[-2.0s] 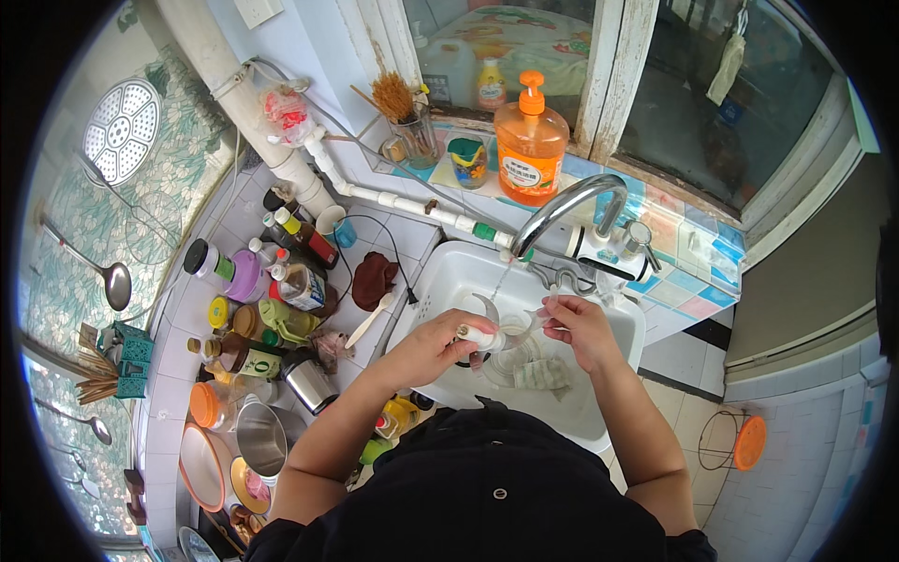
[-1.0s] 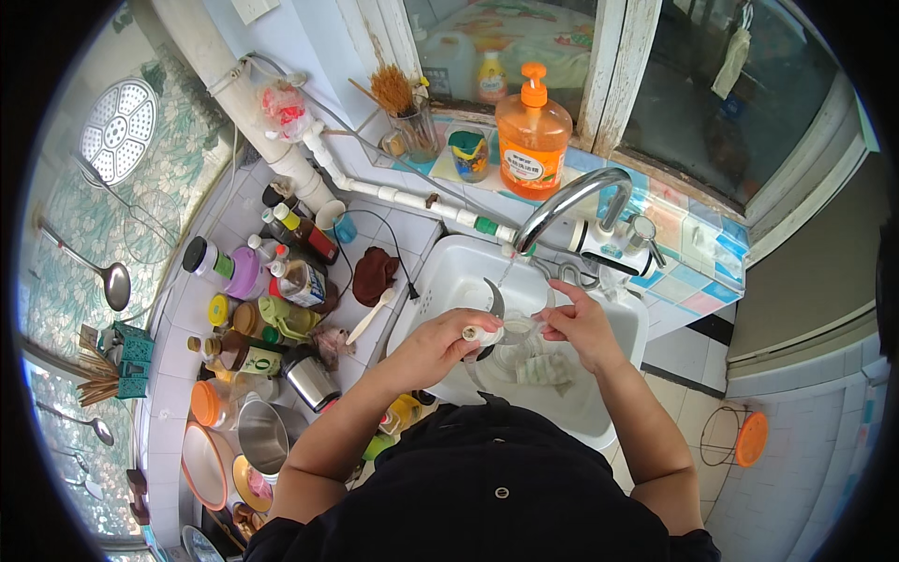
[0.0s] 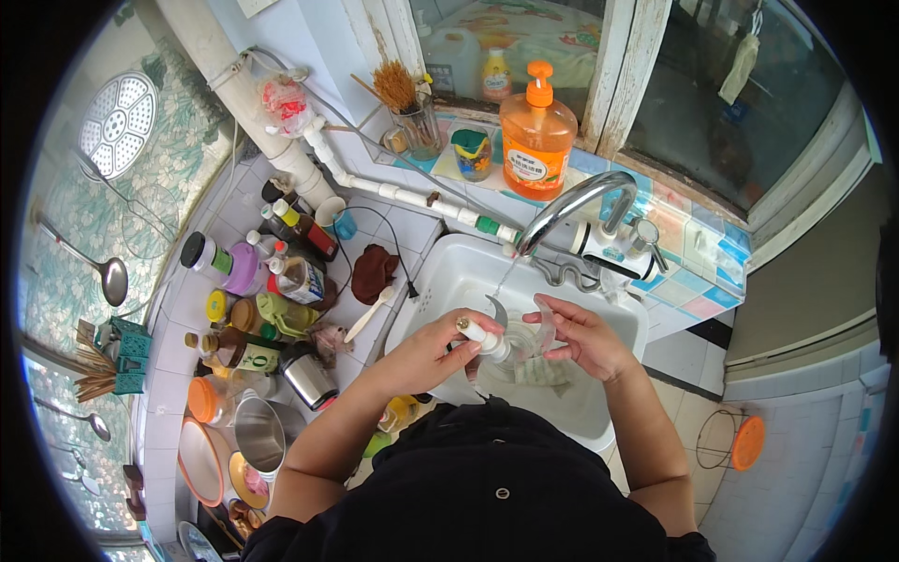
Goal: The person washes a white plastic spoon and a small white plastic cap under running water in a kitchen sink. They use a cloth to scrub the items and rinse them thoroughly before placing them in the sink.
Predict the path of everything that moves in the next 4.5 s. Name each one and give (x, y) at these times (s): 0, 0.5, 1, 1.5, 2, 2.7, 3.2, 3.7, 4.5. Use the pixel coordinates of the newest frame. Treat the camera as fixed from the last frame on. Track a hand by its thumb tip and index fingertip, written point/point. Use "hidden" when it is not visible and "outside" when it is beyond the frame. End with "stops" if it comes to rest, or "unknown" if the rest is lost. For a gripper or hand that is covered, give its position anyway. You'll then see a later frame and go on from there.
white chopper shaft with curved blades: (486, 339) (484, 336) (483, 330) (489, 317) (466, 315) (480, 319) (465, 322) (438, 307) (435, 297)
clear plastic blade guard: hidden hidden hidden hidden hidden hidden (552, 364) (496, 308) (513, 285)
gray-green dishcloth: (541, 372) (541, 372) (541, 372) (541, 372) (534, 370) (549, 402) stops
left hand: (477, 345)/(496, 333) (480, 342)/(492, 327) (482, 334)/(490, 319) (491, 322)/(497, 309) (456, 325)/(461, 311) (476, 336)/(481, 326) (464, 334)/(464, 320) (435, 321)/(437, 305) (417, 299)/(420, 278)
right hand: (554, 318)/(538, 298) (553, 338)/(540, 301) (536, 347)/(538, 304) (521, 341)/(537, 300) (543, 386)/(541, 360) (573, 372)/(589, 363) (549, 357)/(550, 360) (506, 297)/(500, 300) (516, 285)/(510, 277)

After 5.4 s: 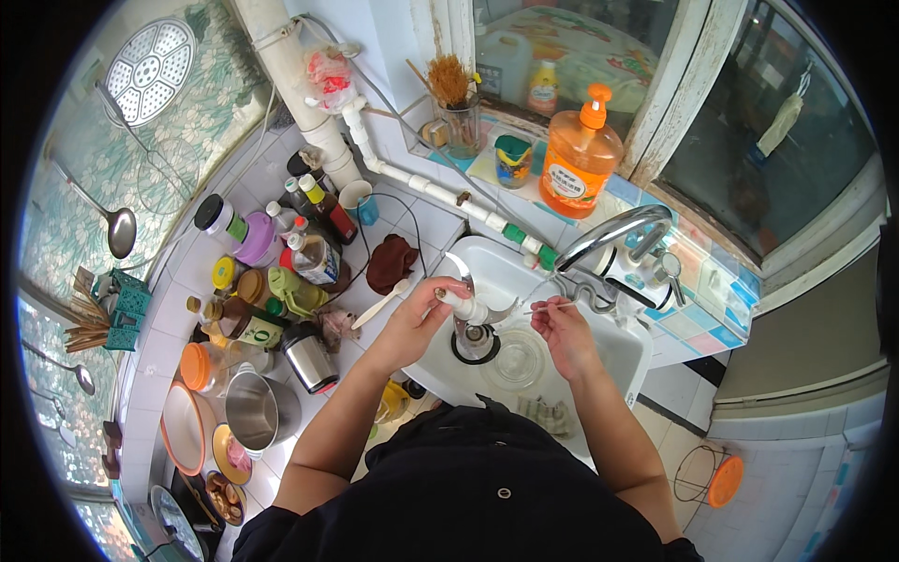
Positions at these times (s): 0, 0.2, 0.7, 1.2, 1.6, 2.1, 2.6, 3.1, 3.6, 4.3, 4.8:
white chopper shaft with curved blades: (465, 308) (466, 309) (480, 322) (479, 319) (486, 330) (486, 332) (476, 326) (483, 327) (481, 321) (500, 307) (448, 309)
clear plastic blade guard: (546, 309) (545, 308) (528, 315) (529, 313) (529, 326) (528, 327) (530, 335) (529, 329) (534, 333) (532, 324) hidden
left hand: (450, 308)/(462, 290) (451, 311)/(466, 292) (465, 326)/(485, 308) (468, 322)/(484, 302) (472, 333)/(490, 316) (473, 334)/(493, 316) (466, 325)/(484, 303) (471, 330)/(490, 310) (472, 321)/(487, 302) (497, 316)/(502, 297) (442, 316)/(445, 303)
right hand: (554, 301)/(549, 303) (549, 303)/(545, 301) (541, 308)/(539, 292) (534, 313)/(531, 296) (547, 303)/(545, 291) (540, 316)/(536, 300) (541, 326)/(533, 307) (539, 329)/(535, 304) (534, 336)/(532, 310) (523, 329)/(536, 317) (479, 390)/(474, 382)

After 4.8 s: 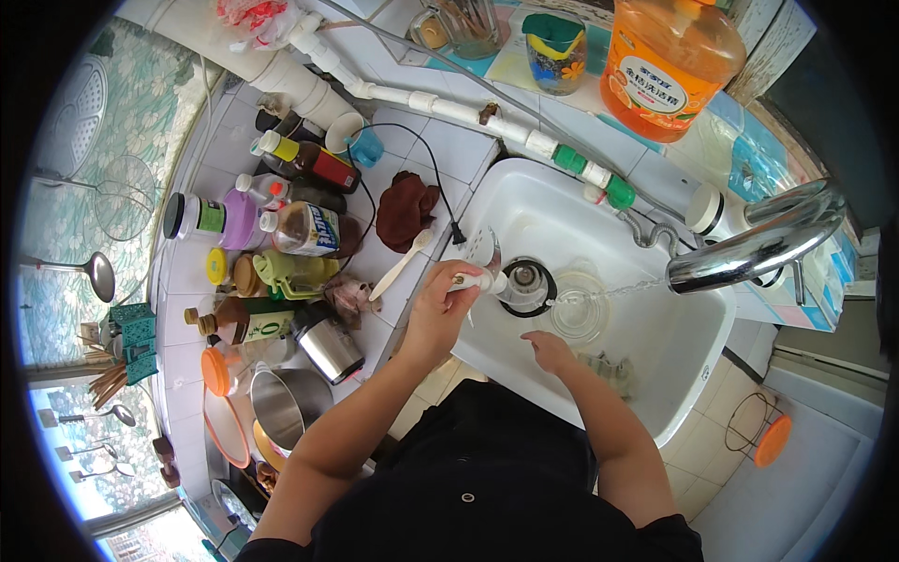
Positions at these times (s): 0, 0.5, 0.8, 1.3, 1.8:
white chopper shaft with curved blades: (482, 281) (470, 294) (486, 296) (496, 297) (487, 300)
left hand: (475, 290)/(477, 273) (460, 303)/(463, 285) (475, 305)/(477, 285) (486, 308)/(488, 289) (478, 311)/(482, 293)
right hand: (532, 346)/(526, 335) (537, 343)/(536, 338) (547, 344)/(544, 337) (588, 351)/(584, 332) (549, 329)/(550, 317)

